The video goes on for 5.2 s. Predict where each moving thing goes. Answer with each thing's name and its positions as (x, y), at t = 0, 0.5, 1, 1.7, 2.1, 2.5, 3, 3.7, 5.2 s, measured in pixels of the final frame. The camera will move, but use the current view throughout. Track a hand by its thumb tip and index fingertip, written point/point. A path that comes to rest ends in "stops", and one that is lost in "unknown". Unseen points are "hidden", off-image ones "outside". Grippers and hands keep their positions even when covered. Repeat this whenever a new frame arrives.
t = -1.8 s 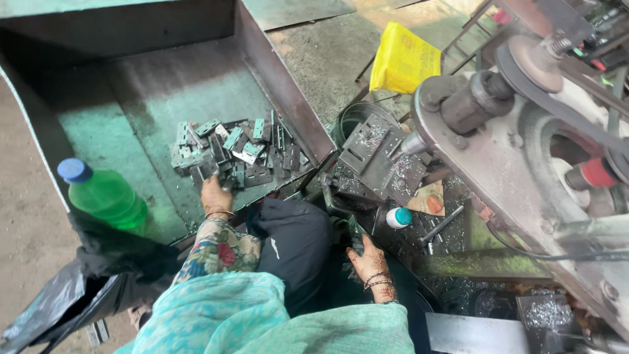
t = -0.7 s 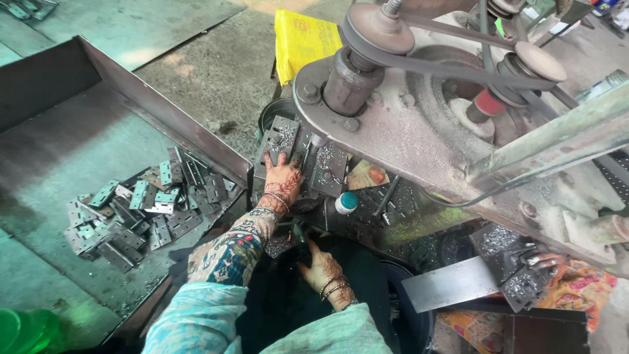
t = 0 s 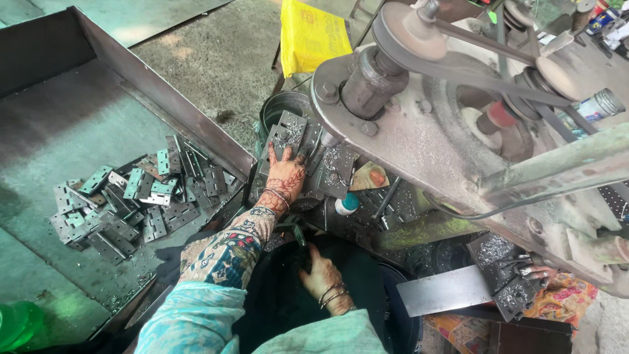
metal hinge: (313, 155) (314, 157) (314, 157) (314, 152) (310, 148) (310, 154) (308, 187) (319, 181) (316, 153)
drill press lever handle: (303, 246) (302, 246) (300, 252) (300, 252) (293, 266) (299, 248) (308, 243) (303, 231) (298, 262)
left hand: (299, 172)/(302, 168) (300, 169)/(304, 163) (303, 167)/(308, 156) (302, 172)/(305, 165) (304, 163)/(309, 153) (300, 170)/(306, 155) (297, 204)/(299, 199) (292, 177)/(297, 155) (304, 168)/(307, 162)
right hand: (300, 271)/(310, 244) (300, 271)/(310, 245) (296, 272)/(308, 245) (297, 275)/(308, 246) (287, 283)/(299, 255) (295, 272)/(306, 246) (304, 264)/(312, 241) (332, 192)/(336, 180) (293, 284)/(303, 254)

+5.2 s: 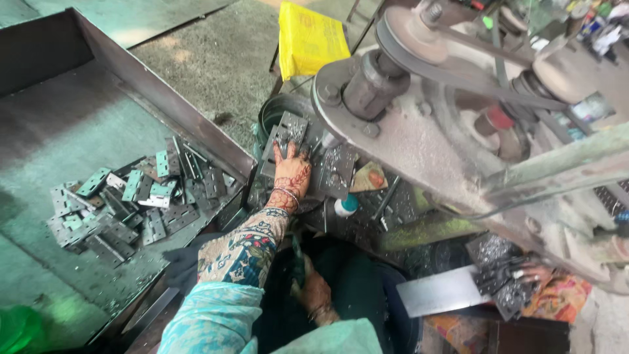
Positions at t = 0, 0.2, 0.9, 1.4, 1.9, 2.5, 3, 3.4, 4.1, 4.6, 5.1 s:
metal hinge: hidden hidden hidden (111, 234) (155, 187) (313, 171) (310, 163) (315, 157) (315, 149) (312, 138) (315, 142)
drill press lever handle: (298, 262) (307, 244) (312, 248) (311, 245) (312, 242) (301, 244) (299, 247) (294, 262) (298, 264) (296, 258) (296, 265)
left hand: (304, 168)/(306, 162) (306, 169)/(309, 160) (291, 164)/(289, 149) (144, 240)/(104, 230) (171, 196)/(145, 177) (302, 191)/(299, 176) (298, 175)/(304, 165) (302, 175)/(304, 168) (302, 173)/(311, 161) (302, 162)/(309, 152) (303, 164)/(307, 159)
right hand: (293, 284)/(303, 254) (303, 266)/(313, 239) (311, 265)/(318, 241) (309, 260)/(315, 235) (308, 258)/(315, 236) (298, 265)/(307, 238) (294, 268)/(305, 239) (288, 284)/(300, 253) (292, 283)/(305, 254) stops

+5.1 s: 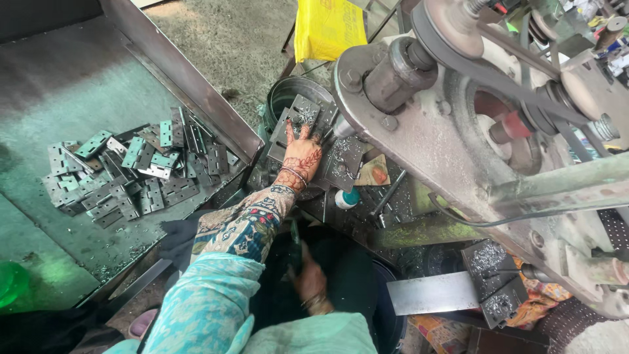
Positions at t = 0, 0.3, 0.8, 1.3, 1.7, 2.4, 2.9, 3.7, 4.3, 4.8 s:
metal hinge: (328, 129) (329, 137) (327, 132) (321, 143) (315, 172) (322, 161) (318, 150) (322, 145) (325, 141) (325, 134)
drill press lever handle: (296, 250) (299, 246) (296, 247) (303, 234) (305, 234) (305, 221) (300, 236) (301, 235) (302, 237) (294, 244)
left hand: (314, 150)/(318, 145) (315, 156)/(317, 150) (316, 148)/(318, 141) (308, 161)/(313, 148) (301, 188)/(301, 183) (304, 158)/(306, 144) (311, 166)/(312, 154) (312, 160)/(312, 156) (313, 156)/(315, 152) (311, 154)/(313, 150)
right hand: (291, 265)/(304, 238) (293, 264)/(306, 237) (291, 265)/(304, 236) (297, 254)/(308, 229) (299, 250)/(311, 228) (324, 182)/(328, 171) (295, 258)/(308, 228) (297, 259)/(310, 230) (297, 259)/(309, 231) (287, 269)/(302, 240)

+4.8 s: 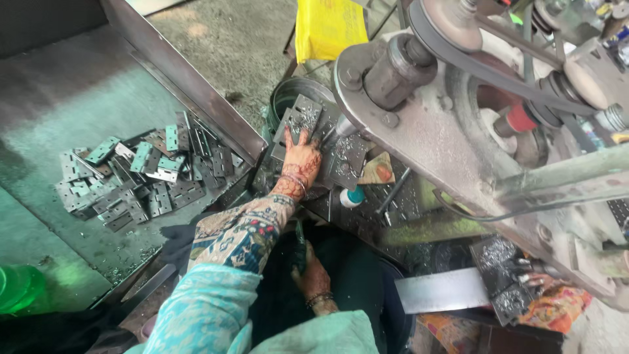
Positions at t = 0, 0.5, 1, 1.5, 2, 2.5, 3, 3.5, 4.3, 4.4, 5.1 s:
metal hinge: hidden hidden hidden hidden (142, 198) (139, 198) (318, 153) (319, 144) (322, 145) (324, 142) (324, 137)
drill press lever handle: (300, 248) (299, 250) (319, 232) (317, 231) (317, 232) (315, 232) (311, 224) (308, 224) (298, 239) (299, 244) (307, 229)
left hand: (315, 158)/(317, 153) (319, 157)/(321, 154) (253, 152)/(252, 140) (158, 205)/(148, 186) (160, 212)/(157, 196) (165, 214)/(157, 193) (307, 175)/(315, 160) (304, 159)/(306, 155) (311, 149)/(326, 136) (310, 152)/(318, 143) (313, 157)/(316, 150)
right hand: (293, 273)/(307, 243) (294, 269)/(307, 242) (315, 250)/(324, 224) (311, 247)/(321, 222) (311, 248)/(323, 224) (310, 249)/(322, 225) (304, 247)/(317, 224) (300, 249)/(314, 224) (293, 260)/(307, 235) (291, 260)/(306, 236) (300, 254)/(315, 224)

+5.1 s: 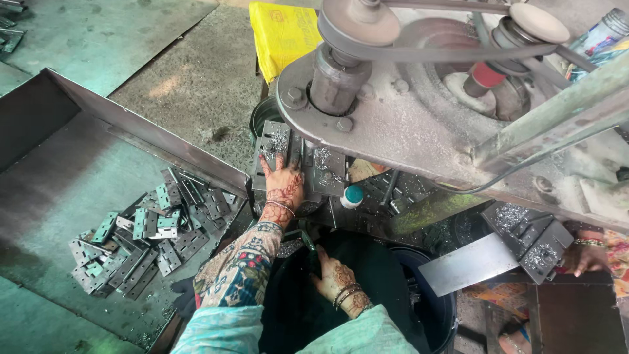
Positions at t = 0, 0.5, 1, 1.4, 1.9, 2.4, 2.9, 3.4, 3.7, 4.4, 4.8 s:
metal hinge: (304, 157) (306, 162) (304, 186) (303, 191) (315, 181) (308, 171) (307, 163) (308, 155) (305, 159) (308, 160) (307, 154)
drill press lever handle: (312, 252) (309, 267) (313, 251) (314, 251) (309, 236) (315, 255) (313, 265) (314, 259) (315, 253) (316, 256) (318, 261)
left hand: (298, 180)/(300, 171) (295, 174)/(301, 159) (301, 208)/(301, 199) (294, 205)/(299, 194) (292, 180)/(292, 167) (300, 184)/(303, 172) (298, 183)/(301, 181) (302, 175)/(302, 170) (299, 185)/(300, 180) (305, 185)/(307, 181) (305, 180)/(307, 175)
right hand: (311, 278)/(319, 245) (306, 289)/(316, 259) (312, 272)/(321, 244) (310, 266)/(318, 239) (325, 196)/(328, 185) (315, 281)/(320, 248) (309, 284)/(318, 255) (313, 285)/(318, 253) (318, 279)/(321, 249) (316, 278)/(323, 248) (318, 286)/(323, 255)

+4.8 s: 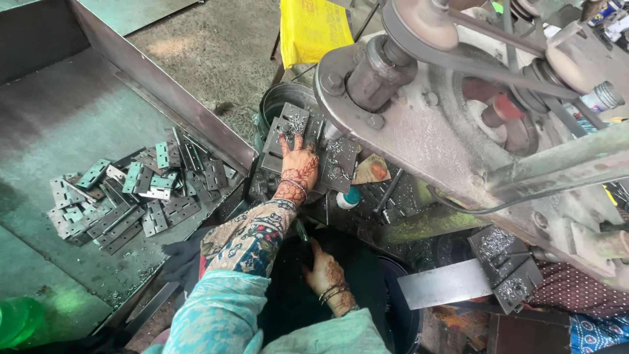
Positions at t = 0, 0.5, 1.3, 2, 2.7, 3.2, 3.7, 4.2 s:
metal hinge: hidden hidden (166, 213) (271, 160) (315, 153) (314, 148) (315, 141) (314, 139)
drill press lever handle: (306, 244) (315, 241) (318, 234) (307, 231) (304, 233) (304, 239) (300, 246) (303, 238)
left hand: (313, 162)/(314, 158) (305, 155)/(305, 136) (168, 227)/(154, 211) (278, 167)/(270, 151) (301, 168)/(299, 167) (300, 161)/(303, 159) (303, 159)/(308, 149) (307, 167)/(307, 158)
right hand: (303, 268)/(313, 239) (312, 258)/(321, 234) (313, 248)/(321, 224) (305, 251)/(313, 226) (302, 256)/(311, 230) (302, 263)/(312, 236) (296, 272)/(309, 244) (299, 262)/(310, 232)

